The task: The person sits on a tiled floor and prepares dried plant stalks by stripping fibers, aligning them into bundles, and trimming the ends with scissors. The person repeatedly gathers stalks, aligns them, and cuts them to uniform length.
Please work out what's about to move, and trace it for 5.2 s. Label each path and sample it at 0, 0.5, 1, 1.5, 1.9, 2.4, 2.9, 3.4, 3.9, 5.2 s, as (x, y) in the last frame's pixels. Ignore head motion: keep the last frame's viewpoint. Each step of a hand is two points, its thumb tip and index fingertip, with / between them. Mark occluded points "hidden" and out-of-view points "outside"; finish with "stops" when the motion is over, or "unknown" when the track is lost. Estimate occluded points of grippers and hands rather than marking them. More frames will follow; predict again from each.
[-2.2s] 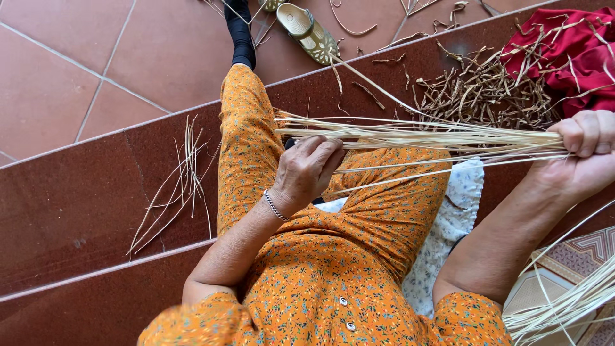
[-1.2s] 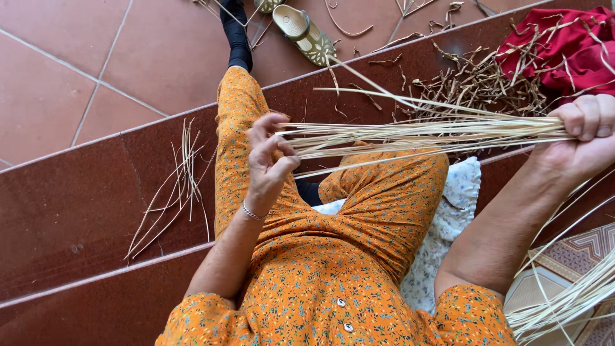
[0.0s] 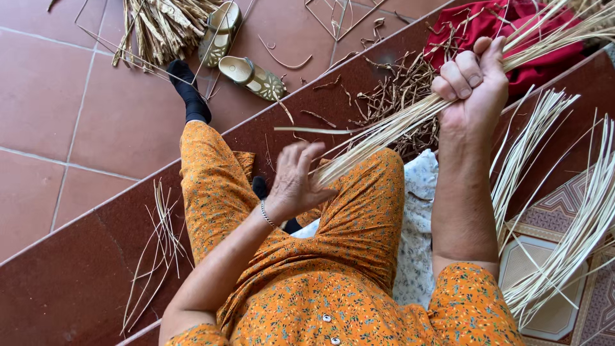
bundle of pale plant strips: (428, 108) (422, 101) (346, 63) (306, 77) (292, 80) (304, 63) (359, 77) (360, 93) (347, 101) (304, 85)
left hand: (339, 196)/(325, 138) (333, 202)/(336, 196) (296, 180)/(301, 188) (302, 153)/(308, 164) (320, 158)/(325, 152) (293, 168)/(304, 170) (286, 192)/(292, 200) (294, 193)/(298, 192) (308, 186)/(310, 188) (289, 173)/(298, 179)
right hand: (510, 42)/(483, 43) (507, 21)/(479, 25) (379, 87)/(370, 81) (348, 155)/(326, 159) (342, 146)/(301, 137) (320, 143)/(295, 139) (315, 155)/(317, 150) (330, 154)/(337, 149) (347, 159)/(356, 147) (343, 193)/(342, 193)

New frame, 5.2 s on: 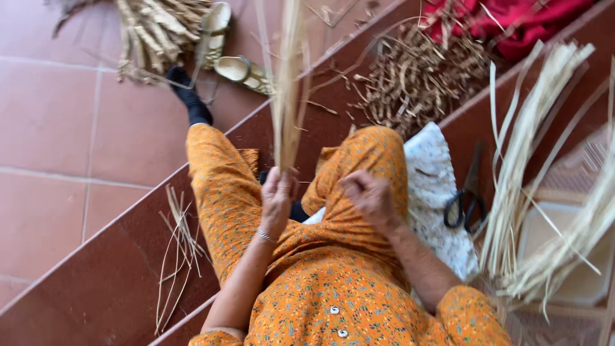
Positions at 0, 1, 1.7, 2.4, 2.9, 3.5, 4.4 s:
bundle of pale plant strips: (287, 82) (258, 55) (252, 57) (260, 64) (251, 62) (223, 59) (174, 72)
black-handled scissors: (469, 192) (469, 189) (317, 174) (309, 176) (308, 166) (315, 174) (317, 194)
left hand: (287, 172)/(296, 176) (280, 166)/(288, 164) (278, 170)/(282, 170) (282, 173)/(284, 173) (278, 174)/(278, 176) (261, 170)/(265, 161) (239, 155)/(242, 151)
right hand: (344, 183)/(343, 184) (465, 202)/(470, 184) (327, 188)/(311, 159) (325, 189)/(307, 159) (339, 176)/(305, 153) (334, 181)/(313, 157) (350, 204)/(317, 180)

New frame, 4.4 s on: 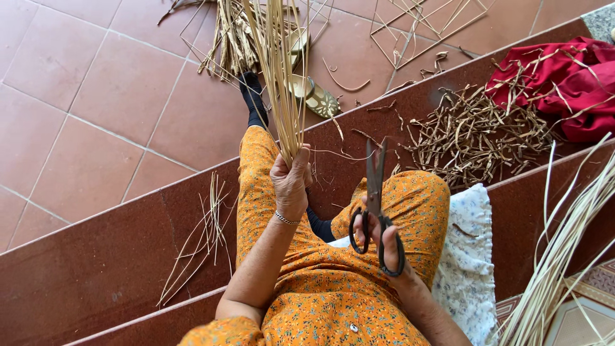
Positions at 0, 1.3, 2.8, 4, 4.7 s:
bundle of pale plant strips: (277, 62) (364, 51) (405, 71) (386, 101) (399, 103)
black-handled scissors: (375, 207) (374, 178) (508, 135) (483, 167) (389, 185)
left hand: (304, 151)/(306, 148) (327, 164)/(320, 169) (313, 192)/(316, 207) (317, 199)/(314, 200) (324, 200)/(320, 199)
right hand: (395, 227)/(363, 197) (383, 202)/(366, 162) (530, 163)/(485, 118) (525, 192)/(462, 154) (424, 201)/(373, 178)

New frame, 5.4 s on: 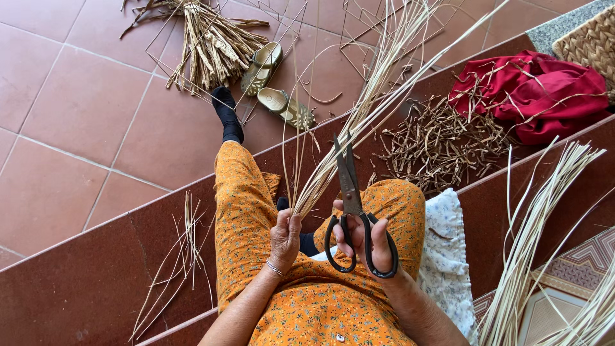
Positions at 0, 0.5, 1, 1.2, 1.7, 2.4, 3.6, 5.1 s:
bundle of pale plant strips: (359, 117) (358, 118) (359, 117) (363, 115) (373, 120) (357, 117) (301, 107) (302, 113)
black-handled scissors: (353, 207) (360, 201) (357, 201) (358, 201) (359, 197) (370, 205) (336, 238) (342, 237)
left hand: (298, 217)/(299, 216) (297, 219)/(297, 216) (296, 220)/(297, 218) (297, 220)/(298, 218) (300, 223)/(301, 221) (292, 215)/(297, 219) (300, 193)/(300, 192) (313, 189)/(318, 186)
right hand: (389, 221)/(336, 203) (398, 213)/(342, 196) (373, 214)/(341, 201) (365, 217)/(342, 203) (381, 211)/(342, 193) (376, 228)/(355, 200) (337, 256)/(329, 228) (329, 251)/(343, 217)

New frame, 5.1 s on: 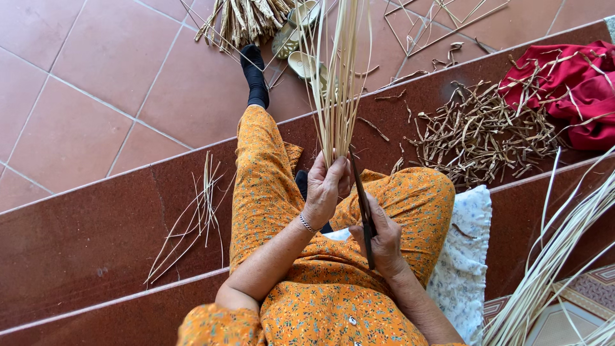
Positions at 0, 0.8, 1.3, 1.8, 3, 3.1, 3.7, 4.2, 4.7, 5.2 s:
bundle of pale plant strips: (340, 72) (341, 69) (338, 68) (357, 67) (536, 20) (540, 21) (459, 67) (439, 67) (525, 107) (523, 112)
black-handled scissors: (365, 213) (384, 206) (377, 191) (378, 188) (465, 240) (482, 233) stops
left hand: (341, 159)/(346, 157) (335, 158)/(341, 157) (310, 169)/(315, 177) (316, 169)/(316, 169) (382, 133)/(383, 137) (378, 142)/(379, 146) (340, 153)/(345, 161) (342, 160)/(346, 171) (369, 182)/(375, 168) (351, 176)/(371, 180)
right hand: (348, 226)/(367, 192) (372, 219)/(371, 194) (378, 211)/(372, 177) (377, 202)/(362, 178) (465, 235)/(481, 228) (482, 198)/(493, 179) (502, 129)/(503, 131) (514, 129)/(510, 124) (477, 129)/(460, 98) (499, 117)/(476, 120)

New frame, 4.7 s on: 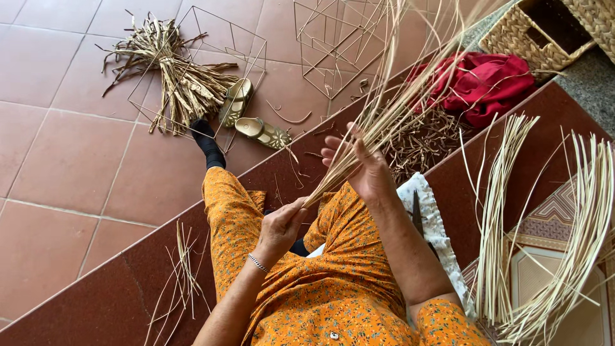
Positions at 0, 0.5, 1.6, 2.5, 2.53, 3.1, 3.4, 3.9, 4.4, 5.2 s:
bundle of pale plant strips: (389, 120) (391, 124) (379, 137) (381, 142) (381, 142) (388, 137) (406, 135) (425, 123) (413, 130) (401, 130)
single thin plant fiber: hidden hidden hidden (330, 184) (330, 184) (331, 174) (320, 160) (315, 148) (330, 137) (341, 141)
left hand: (306, 210)/(307, 197) (290, 210)/(311, 210) (320, 208)/(321, 205) (304, 199)/(308, 198) (305, 199)/(308, 198) (297, 194)/(300, 196) (258, 180)/(261, 185) (230, 169)/(229, 171) (283, 190)/(281, 170) (318, 166)/(320, 153)
right hand: (360, 144)/(351, 127) (380, 132)/(364, 138) (376, 146)/(359, 159) (371, 148)/(353, 156) (371, 147)/(351, 155) (386, 142)/(360, 135) (405, 133)/(378, 128) (437, 121)/(400, 121) (403, 133)/(386, 136) (380, 145)/(370, 144)

